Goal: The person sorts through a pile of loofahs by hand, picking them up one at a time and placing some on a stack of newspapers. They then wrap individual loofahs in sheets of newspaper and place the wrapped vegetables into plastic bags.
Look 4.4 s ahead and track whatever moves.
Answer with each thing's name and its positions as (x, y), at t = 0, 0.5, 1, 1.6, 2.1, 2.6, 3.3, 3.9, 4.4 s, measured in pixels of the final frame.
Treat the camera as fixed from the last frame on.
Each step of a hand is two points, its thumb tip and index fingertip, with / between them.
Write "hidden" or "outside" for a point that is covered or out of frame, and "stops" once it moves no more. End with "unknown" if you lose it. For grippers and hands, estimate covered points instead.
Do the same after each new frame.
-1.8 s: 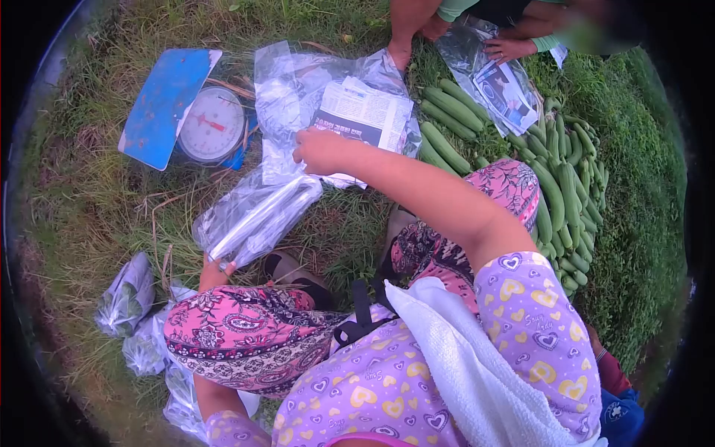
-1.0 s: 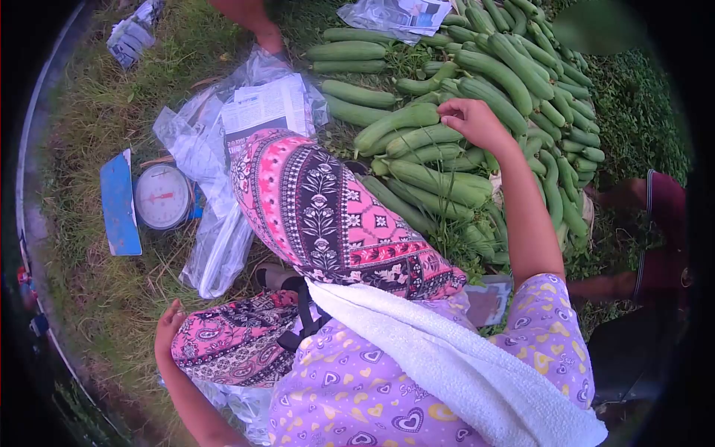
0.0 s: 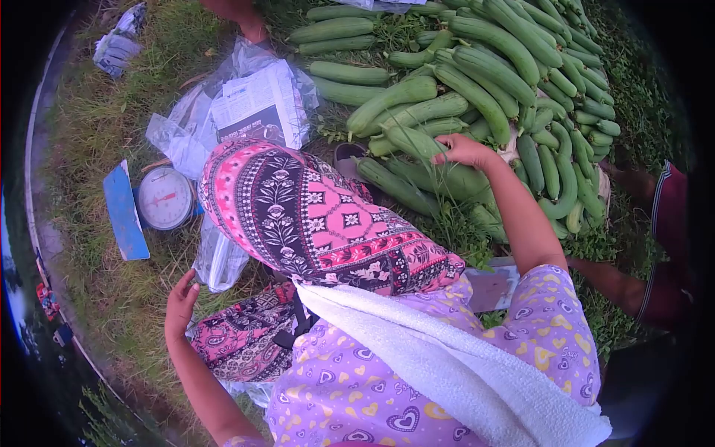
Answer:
pale ridged loofah: (438, 160) (388, 182) (399, 181) stops
thick ridged loofah: (467, 161) (467, 161) (467, 161) (452, 161) (452, 160) (426, 168) stops
long ridged loofah: (495, 74) (495, 74) (495, 74) (495, 74) (495, 74) (495, 74) (495, 73) (470, 112) (452, 121)
left hand: (198, 287)/(192, 270) (213, 286)/(207, 270) (214, 284)/(208, 270) stops
right hand: (432, 164)/(431, 151) (391, 197)/(397, 174) (449, 163)/(453, 144) (474, 179)/(478, 152) (471, 174)/(466, 160) (445, 165)/(443, 141) (484, 62)/(489, 49) (455, 105)/(453, 95) (441, 91)/(432, 105)

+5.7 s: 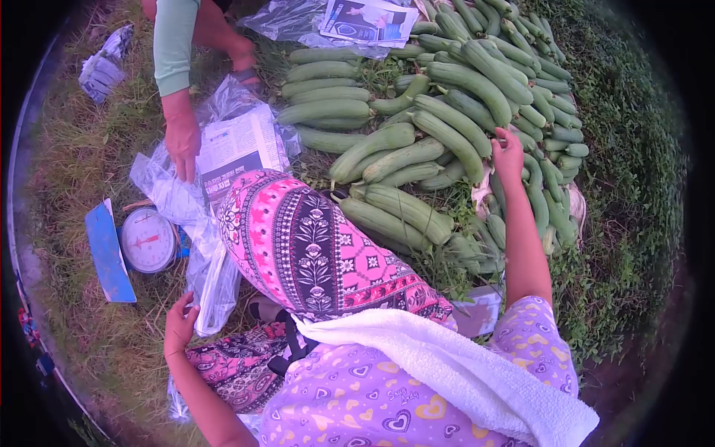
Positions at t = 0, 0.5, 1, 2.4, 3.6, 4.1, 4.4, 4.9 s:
slender curved loofah: (454, 142) (452, 136) (439, 134) (351, 164) hidden hidden hidden (445, 132)
clear plastic bag: hidden hidden hidden (238, 419) (200, 414) (103, 204) (287, 68) (287, 68)
left hand: (197, 308)/(190, 294) (196, 310)/(188, 294) (198, 314)/(190, 300) (164, 374)/(152, 366) (176, 398)/(176, 395) (102, 237)/(93, 211) (90, 259)/(78, 229) (177, 327)/(174, 320)
right hand: (493, 141)/(497, 130) (454, 158)/(463, 137) (457, 152)/(463, 130) (368, 155)/(362, 127) (211, 247)/(192, 242) (209, 252)/(190, 241) (203, 255)/(187, 243) (497, 89)/(497, 79)

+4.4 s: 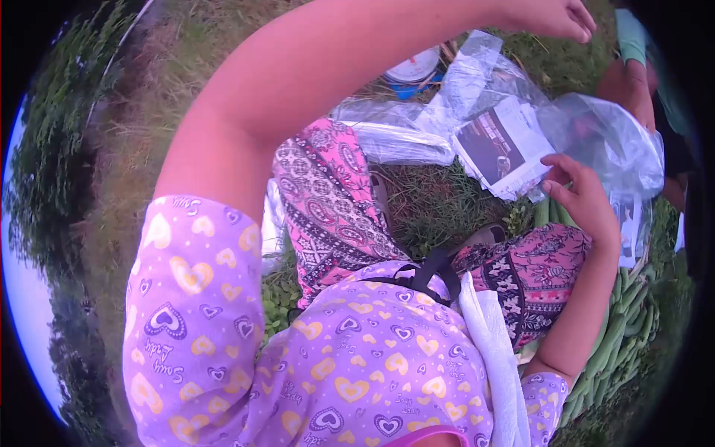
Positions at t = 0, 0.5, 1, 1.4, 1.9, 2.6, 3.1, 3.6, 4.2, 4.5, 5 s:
large pale loofah: (609, 343) (609, 343) (613, 334) (623, 342) (621, 341) (540, 318) (574, 304) (605, 211) (614, 237) (632, 247) (632, 247)
left hand: (559, 62)/(563, 42) (359, 104)/(361, 99) (358, 107)/(360, 101) (359, 108)/(359, 101) (376, 101)/(377, 94) (358, 105)/(359, 100) (365, 106)/(365, 99) (370, 98)/(367, 92) (390, 97)/(386, 92) (394, 96)/(391, 91) (398, 94)/(396, 89)
right hand: (549, 188)/(548, 165) (607, 349)/(611, 347) (606, 334)/(619, 334) (614, 342)/(624, 347) (631, 356)/(633, 334) (527, 297)/(524, 291) (554, 286)/(552, 276) (574, 201)/(582, 196) (574, 204)/(587, 201) (586, 218)/(598, 212) (592, 335)/(605, 338)

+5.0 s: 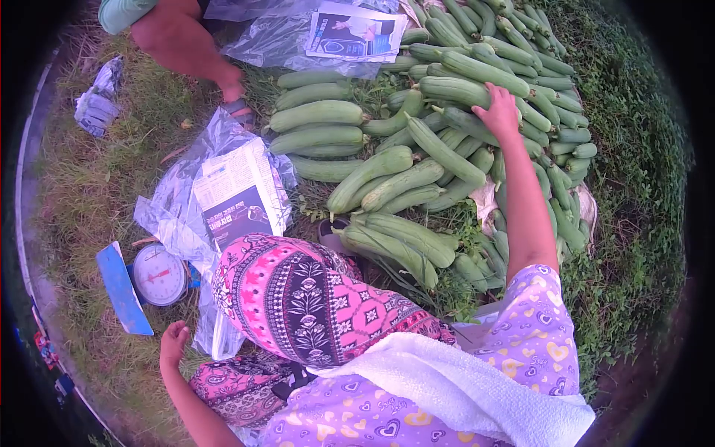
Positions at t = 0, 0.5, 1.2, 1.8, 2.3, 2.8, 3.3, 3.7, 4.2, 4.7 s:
slender curved loofah: (444, 153) (444, 153) (444, 153) (444, 153) (444, 153) (444, 153) (444, 153) (435, 144) (335, 130) (316, 130)
large curved loofah: (464, 92) (419, 87) (323, 107) stops
dark green loofah: (469, 125) (469, 125) (469, 125) (466, 125) (474, 99) (296, 148) (317, 158) stops
right hand: (476, 108)/(487, 85) (436, 101)/(440, 85) (367, 80)/(366, 64) (478, 143)/(481, 115) (499, 94)/(480, 78) (308, 164)/(291, 138) (336, 154)/(331, 134) (446, 172)/(455, 150) (363, 147)/(359, 120) (410, 89)/(408, 65)

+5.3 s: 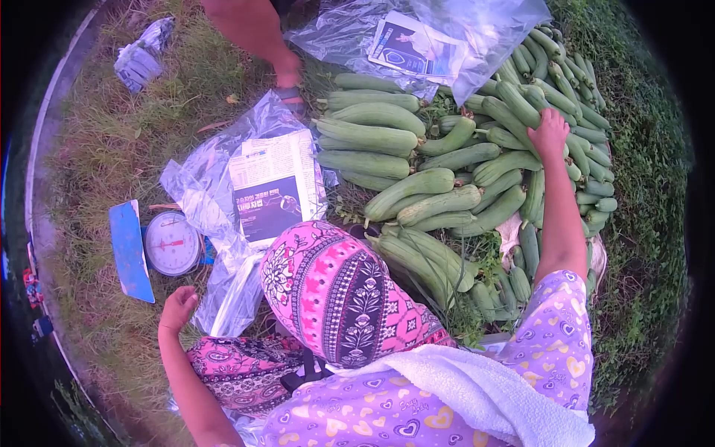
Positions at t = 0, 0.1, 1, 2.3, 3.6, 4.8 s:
straight green loofah: (521, 105) (499, 96) (384, 85) stops
stout ridged loofah: hidden (466, 91) (489, 106) (452, 232) stops
long light green loofah: (532, 138) (532, 138) (532, 138) (532, 138) (393, 77) (420, 39)
dark green loofah: hidden hidden (546, 120) (546, 120) (546, 120) (428, 96)
right hand: (532, 128)/(542, 113) (511, 120)/(521, 103) (497, 117)/(503, 95) (444, 218)/(446, 193) (423, 103)/(427, 81) (436, 115)/(434, 84)

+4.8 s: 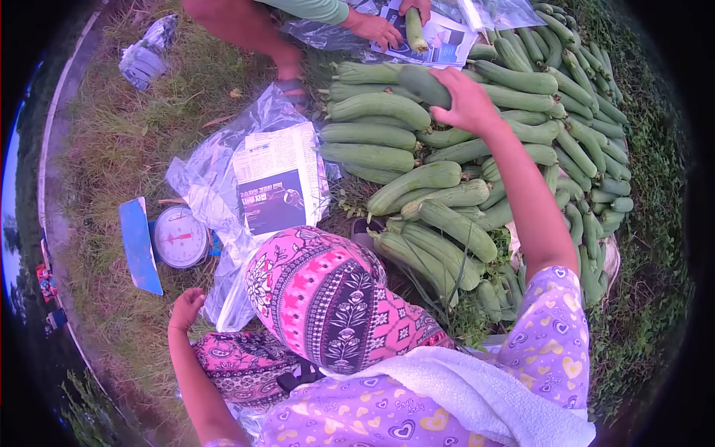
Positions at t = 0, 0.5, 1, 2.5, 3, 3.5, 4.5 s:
dark green loofah: (427, 86) (370, 130) stops
ridged green loofah: (528, 132) (528, 132) (529, 137) (508, 174) (440, 246) (447, 254) (447, 254)
slim dark loofah: hidden hidden hidden (602, 134) (602, 134) (602, 134) (574, 128)
right hand: (437, 107)/(434, 73) (393, 122)/(386, 96) (514, 134)/(514, 111) (532, 185)/(532, 163) (453, 270)/(464, 247) (504, 161)/(509, 146) (599, 131)/(601, 129)

